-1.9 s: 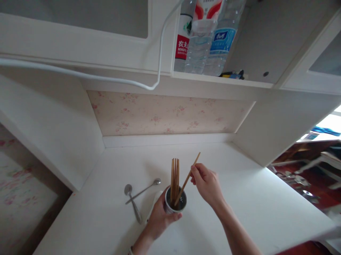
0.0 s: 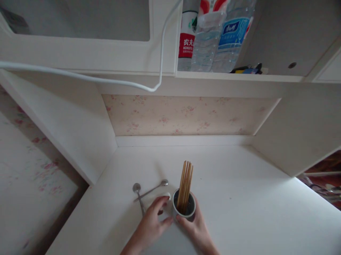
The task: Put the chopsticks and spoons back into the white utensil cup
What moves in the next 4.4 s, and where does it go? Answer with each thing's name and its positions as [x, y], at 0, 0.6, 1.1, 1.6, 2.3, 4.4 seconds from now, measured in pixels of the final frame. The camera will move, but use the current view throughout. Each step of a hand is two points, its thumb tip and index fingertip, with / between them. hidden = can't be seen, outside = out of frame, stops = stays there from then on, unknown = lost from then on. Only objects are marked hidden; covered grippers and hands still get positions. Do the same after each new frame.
round metal spoon with thick handle: [140, 200] [140, 203] [133, 205] [158, 184] [179, 196] hidden
left hand: [171, 215]/[170, 199] [141, 194]/[138, 201] [135, 195]/[131, 201] [158, 179]/[153, 189] [181, 206]/[174, 188] unknown
right hand: [179, 215]/[185, 191] [180, 217]/[185, 192] [180, 218]/[186, 192] [179, 217]/[185, 192] [179, 215]/[184, 191] [163, 197]/[166, 196]

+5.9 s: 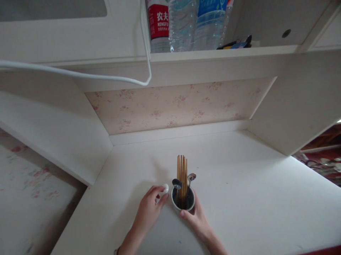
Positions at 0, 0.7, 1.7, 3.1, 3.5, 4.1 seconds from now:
white utensil cup: [183, 200] [185, 200] [186, 201] hidden [223, 158] [223, 158]
round metal spoon with thick handle: [177, 188] [179, 188] [180, 184] hidden [224, 144] [224, 144]
long thin metal spoon: [190, 183] [191, 183] [193, 183] hidden [237, 148] [237, 148]
white ceramic spoon: [161, 193] [154, 184] [184, 197] hidden [227, 152] [227, 152]
left hand: [167, 196]/[168, 189] [154, 180]/[155, 181] [182, 196]/[178, 190] [157, 195]/[159, 200] [158, 195]/[159, 199] [174, 195]/[165, 206]

